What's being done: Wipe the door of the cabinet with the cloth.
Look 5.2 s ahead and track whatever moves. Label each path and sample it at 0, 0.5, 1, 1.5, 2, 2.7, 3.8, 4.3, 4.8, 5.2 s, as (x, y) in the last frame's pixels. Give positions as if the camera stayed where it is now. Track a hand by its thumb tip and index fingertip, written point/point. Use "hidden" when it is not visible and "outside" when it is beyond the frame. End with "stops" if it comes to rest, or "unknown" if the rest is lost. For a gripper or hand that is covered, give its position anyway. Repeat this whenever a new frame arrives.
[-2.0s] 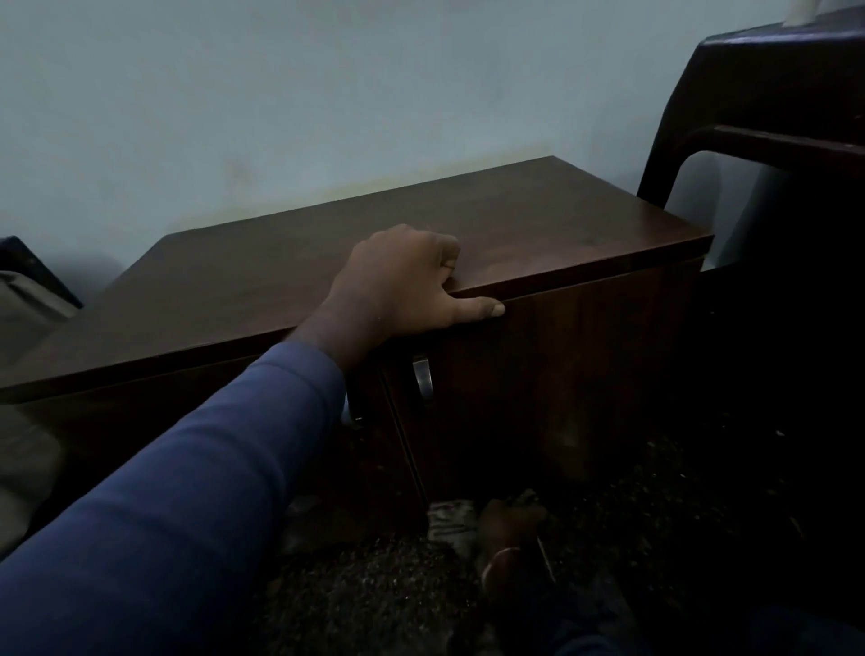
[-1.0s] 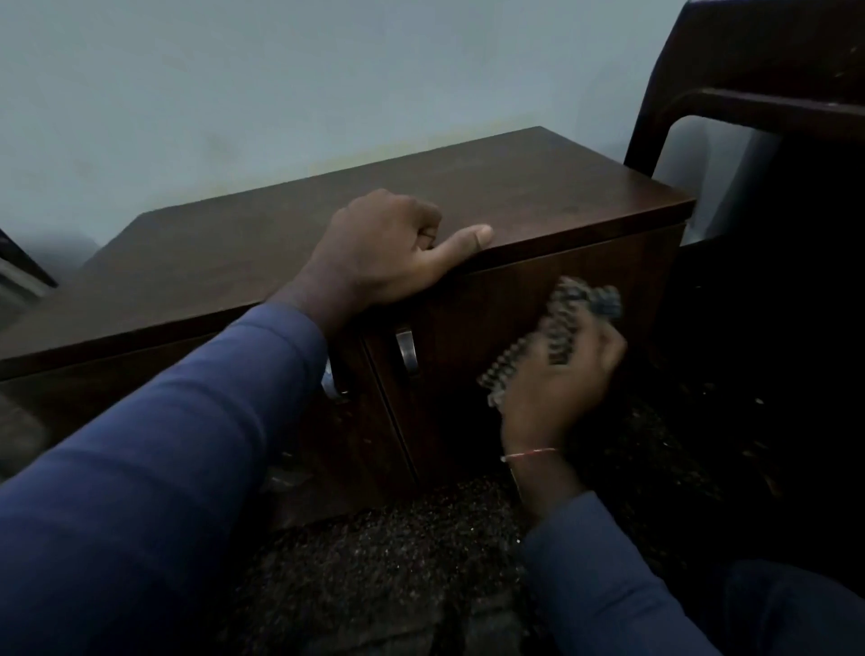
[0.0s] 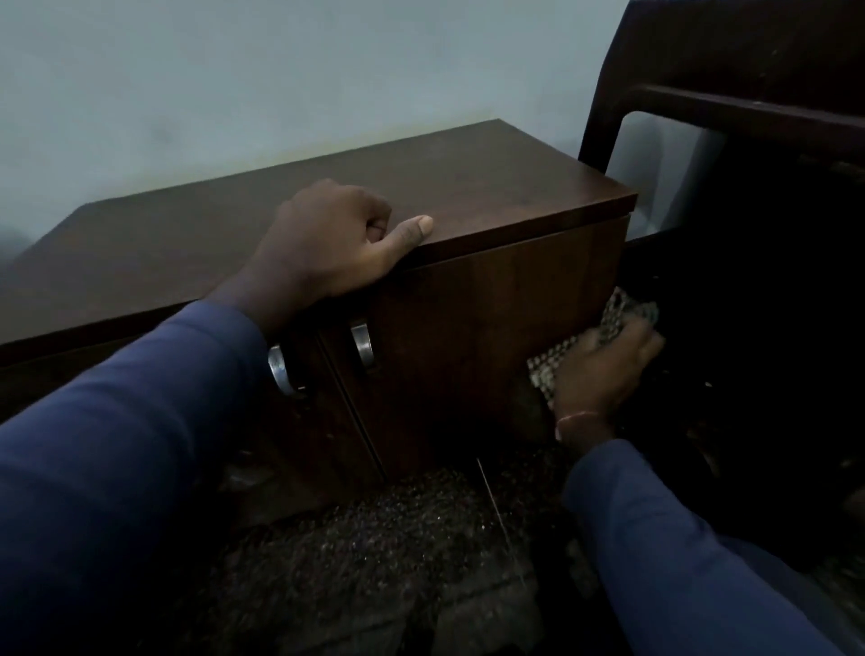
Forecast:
black and white checkered cloth: (592, 345) (571, 424) (403, 451) (394, 344) (413, 453) (413, 466) (418, 515) (416, 414) (396, 369) (394, 364)
left hand: (427, 215)/(355, 243) (423, 220)/(354, 243) (416, 206)/(351, 237) (408, 202)/(345, 237) (372, 373)/(366, 403) (397, 408)/(416, 418) (393, 457)/(404, 459) (345, 366)/(367, 376) (354, 365)/(363, 342) (353, 370)/(355, 336)
right hand: (599, 335)/(622, 324) (581, 422)/(605, 418) (434, 424)/(450, 421) (395, 373)/(384, 337) (418, 441)/(413, 402) (429, 410)/(439, 376) (399, 454)/(410, 439) (406, 356)/(409, 357) (379, 386)/(365, 348) (381, 360)/(386, 348)

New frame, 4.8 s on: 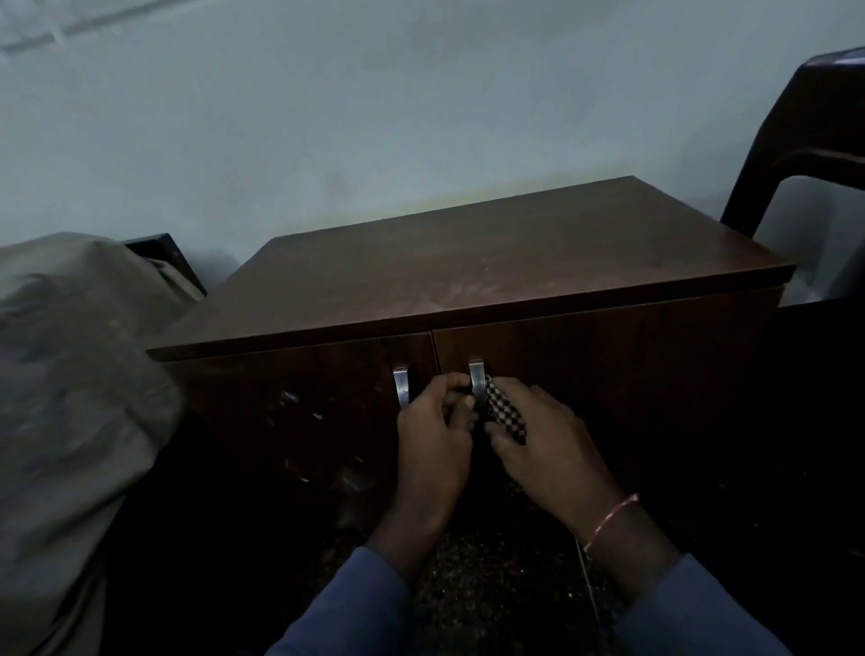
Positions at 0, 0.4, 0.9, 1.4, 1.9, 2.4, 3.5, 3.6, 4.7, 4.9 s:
black and white checkered cloth: (504, 410) (503, 405) (517, 422) (503, 411) (503, 422) (520, 422) (630, 362) (530, 391) (471, 493) (465, 520)
left hand: (466, 399)/(478, 380) (464, 404)/(470, 373) (471, 397)/(472, 391) (469, 398)/(475, 386) (468, 405)/(475, 390) (478, 375)/(471, 373) (455, 444)/(462, 413) (467, 471)/(473, 440) (441, 489)/(447, 478) (449, 510)/(470, 498)
right hand: (486, 423)/(478, 385) (492, 399)/(498, 388) (510, 408)/(518, 392) (491, 405)/(493, 400) (500, 430)/(494, 407) (519, 401)/(519, 395) (620, 393)/(628, 364) (533, 427)/(526, 395) (473, 473)/(485, 457) (472, 487)/(485, 494)

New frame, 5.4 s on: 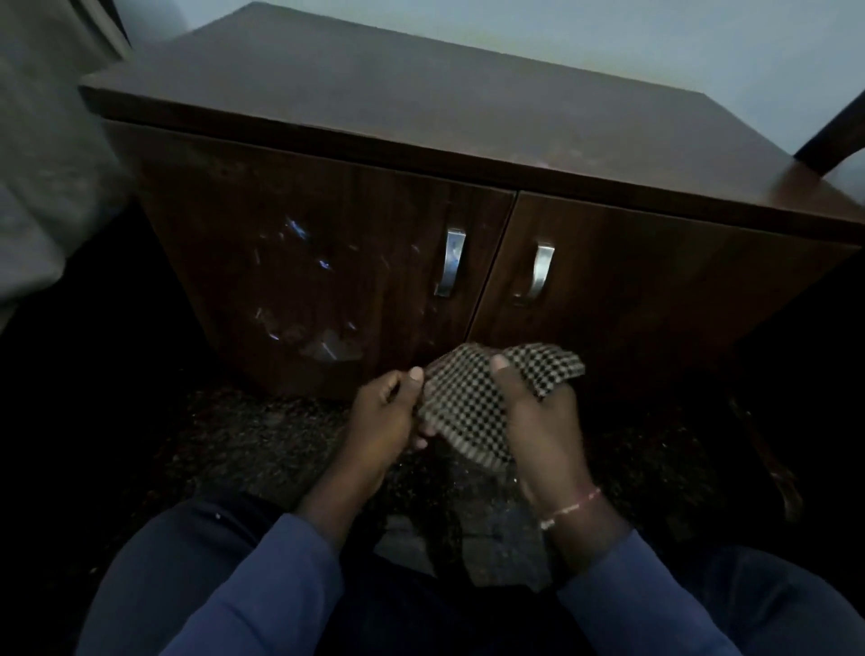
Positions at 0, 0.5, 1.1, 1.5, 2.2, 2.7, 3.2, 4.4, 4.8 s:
black and white checkered cloth: (487, 395) (464, 320) (457, 294) (448, 265) (455, 263) (455, 283) (453, 283) (437, 313) (450, 279)
left hand: (419, 369)/(433, 391) (403, 366)/(416, 387) (436, 238)/(443, 270) (421, 231)/(432, 252) (438, 211)/(439, 234) (446, 240)/(443, 251) (445, 245)/(440, 260) (423, 286)/(418, 308) (443, 255)/(441, 261)
right hand: (502, 361)/(497, 358) (462, 343)/(451, 299) (480, 252)/(473, 248) (464, 227)/(464, 233) (472, 223)/(478, 237) (460, 246)/(457, 256) (465, 250)/(465, 260) (442, 297)/(449, 310) (463, 260)/(467, 253)

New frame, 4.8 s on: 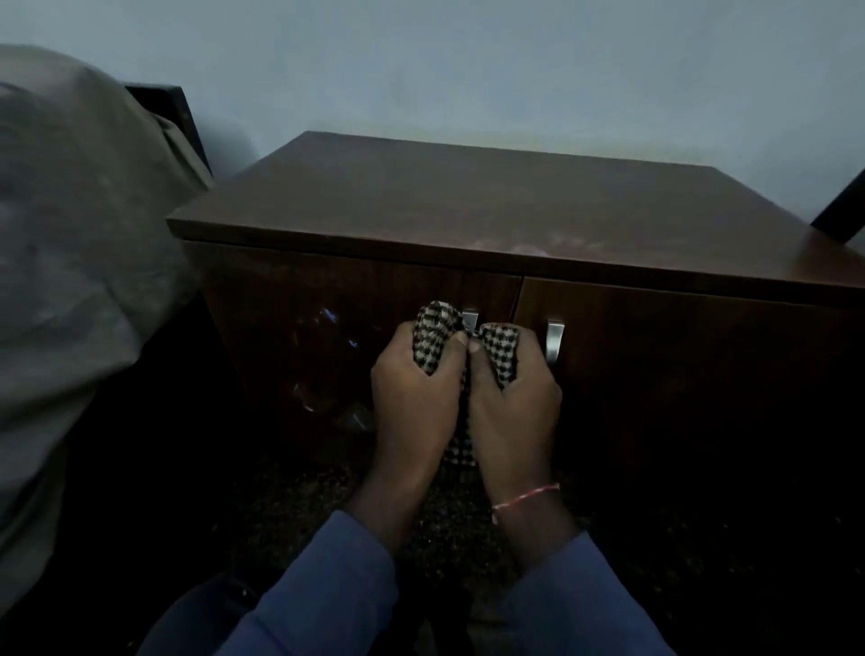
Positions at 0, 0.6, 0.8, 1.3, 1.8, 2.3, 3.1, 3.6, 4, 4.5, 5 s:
black and white checkered cloth: (464, 357) (462, 328) (463, 332) (464, 387) (478, 474) (486, 516) (435, 410) (480, 477) (472, 349) (473, 376) (476, 384)
left hand: (456, 335)/(455, 341) (450, 318)/(445, 328) (453, 318)/(446, 328) (449, 381)/(441, 384) (463, 453)/(452, 436) (467, 501)/(487, 505) (419, 479)/(430, 475) (420, 477)/(431, 473) (422, 478)/(437, 473) (420, 475)/(435, 468) (418, 468)/(435, 456)
right hand: (476, 339)/(479, 332) (473, 318)/(481, 326) (475, 319)/(481, 327) (476, 375)/(487, 381) (497, 448)/(496, 464) (477, 479)/(467, 480) (454, 430)/(449, 404) (494, 467)/(500, 437) (476, 354)/(481, 320) (488, 369)/(489, 339) (494, 371)/(501, 336)

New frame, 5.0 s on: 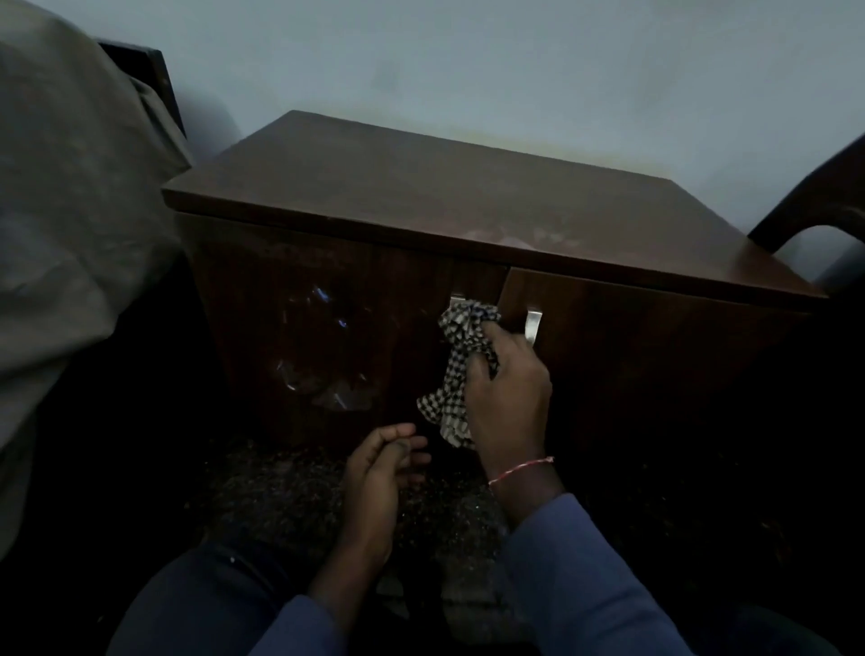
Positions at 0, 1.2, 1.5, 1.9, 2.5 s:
black and white checkered cloth: (459, 365) (393, 411) (401, 393) (386, 390) (351, 476)
left hand: (401, 443)/(417, 432) (379, 417)/(397, 400) (379, 415)/(397, 388) (370, 416)/(387, 392) (272, 482)/(291, 511)
right hand: (478, 353)/(484, 322) (406, 391)/(403, 377) (415, 384)/(421, 349) (398, 395)/(397, 360) (361, 452)/(369, 421)

